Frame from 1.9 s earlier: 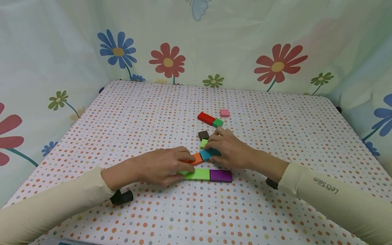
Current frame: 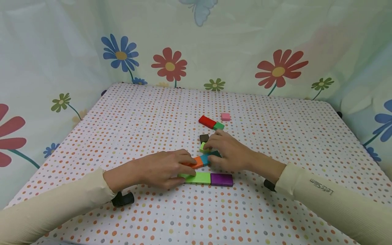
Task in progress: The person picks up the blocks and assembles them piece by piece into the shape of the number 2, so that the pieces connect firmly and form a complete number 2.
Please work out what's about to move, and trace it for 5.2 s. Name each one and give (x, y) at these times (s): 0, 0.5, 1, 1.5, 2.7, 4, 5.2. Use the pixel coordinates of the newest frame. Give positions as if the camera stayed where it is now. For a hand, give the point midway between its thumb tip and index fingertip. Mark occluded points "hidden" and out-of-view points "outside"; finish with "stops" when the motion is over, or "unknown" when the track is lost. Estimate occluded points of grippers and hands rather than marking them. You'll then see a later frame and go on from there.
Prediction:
right hand: (216, 155) (216, 141) (216, 135) (217, 130) (217, 124) (220, 126) (227, 131)

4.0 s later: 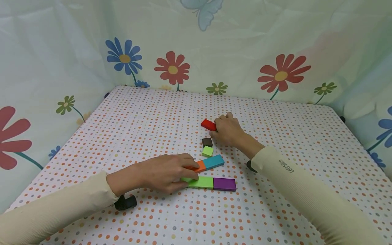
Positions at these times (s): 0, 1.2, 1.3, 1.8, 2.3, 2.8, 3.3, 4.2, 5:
small dark green block: hidden (220, 129) (220, 129) (220, 130) (221, 130) (221, 131) (220, 133) (223, 137) (224, 140)
right hand: (222, 129) (230, 134) (230, 134) (232, 136) (232, 135) (231, 134) (230, 136) (232, 139) (233, 141)

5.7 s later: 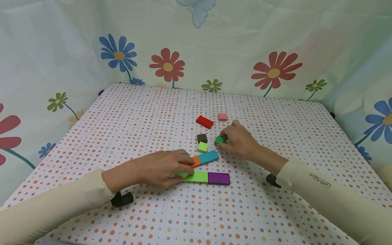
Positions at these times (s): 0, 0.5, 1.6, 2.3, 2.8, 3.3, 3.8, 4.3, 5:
small dark green block: (219, 140) (219, 144) (220, 148) stops
right hand: (228, 142) (228, 146) (230, 150) (230, 151) (230, 150) (229, 147) (223, 145) (220, 145) (213, 147)

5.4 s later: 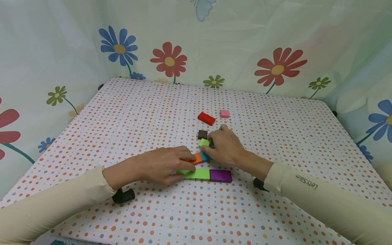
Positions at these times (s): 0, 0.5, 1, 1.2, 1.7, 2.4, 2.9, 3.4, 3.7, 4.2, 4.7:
small lime green block: (204, 143) (204, 143) (204, 142) (204, 141) (207, 138) (214, 133) (219, 133) (221, 133) stops
right hand: (214, 145) (213, 146) (213, 146) (213, 146) (215, 143) (223, 136) (227, 135) (230, 136) stops

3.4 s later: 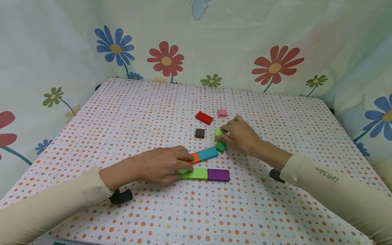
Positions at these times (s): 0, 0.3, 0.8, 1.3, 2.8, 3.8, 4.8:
right hand: (228, 135) (229, 134) (229, 135) (230, 135) (230, 135) (231, 135) (231, 124)

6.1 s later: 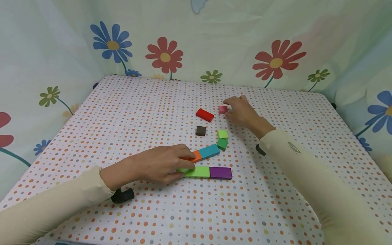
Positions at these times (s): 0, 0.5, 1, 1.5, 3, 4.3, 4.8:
small pink block: (223, 110) (223, 109) (223, 109) (223, 110) (219, 122) (219, 126) (218, 125)
right hand: (234, 108) (233, 110) (234, 110) (234, 111) (230, 122) (229, 125) (229, 125)

